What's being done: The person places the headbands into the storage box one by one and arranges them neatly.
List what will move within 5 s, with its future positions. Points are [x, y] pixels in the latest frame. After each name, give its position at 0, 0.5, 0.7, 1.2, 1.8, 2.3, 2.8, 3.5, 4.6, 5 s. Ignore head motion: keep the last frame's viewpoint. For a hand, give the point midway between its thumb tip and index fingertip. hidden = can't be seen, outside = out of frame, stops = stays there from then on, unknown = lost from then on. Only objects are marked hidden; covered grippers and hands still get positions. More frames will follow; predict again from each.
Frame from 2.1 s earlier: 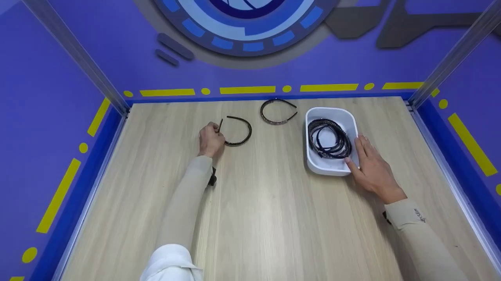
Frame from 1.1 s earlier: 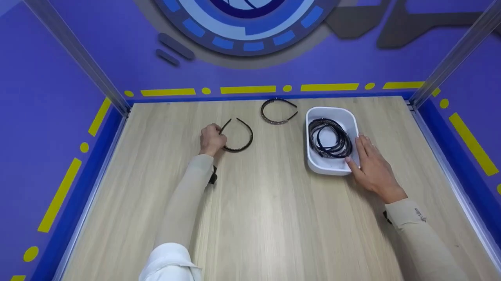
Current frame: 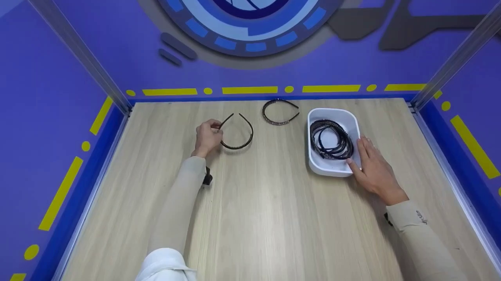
black toothed headband: [236, 132] [238, 128] [243, 127] [259, 124] [281, 122] [299, 123] [313, 122] [327, 128] [335, 133] hidden
left hand: [225, 131] [227, 127] [231, 125] [247, 120] [268, 117] [286, 116] [300, 116] [313, 121] [320, 126] [315, 124]

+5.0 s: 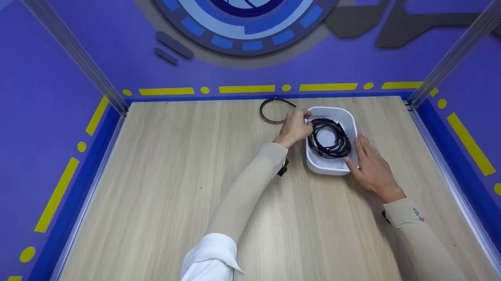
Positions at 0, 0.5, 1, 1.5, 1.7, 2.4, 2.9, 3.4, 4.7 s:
dark beaded toothed headband: [277, 111] [277, 111] [277, 111] [278, 111] [278, 111] [278, 115] [277, 122] [276, 126] [273, 119]
left hand: [312, 123] [295, 118] [275, 113] [266, 118] [268, 119] [264, 120] [266, 127] [266, 124] [263, 108]

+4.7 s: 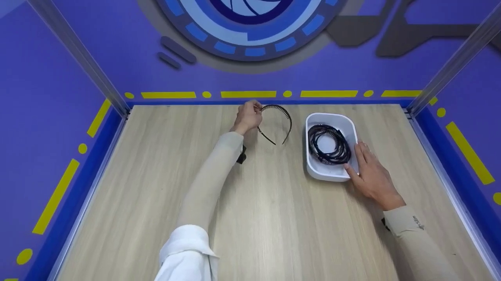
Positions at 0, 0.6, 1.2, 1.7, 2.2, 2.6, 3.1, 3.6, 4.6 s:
dark beaded toothed headband: [274, 124] [281, 123] [291, 124] [302, 125] [316, 130] [325, 133] [332, 136] [332, 140] hidden
left hand: [264, 114] [271, 111] [281, 112] [292, 113] [304, 116] [314, 120] [322, 124] [324, 125] [311, 125]

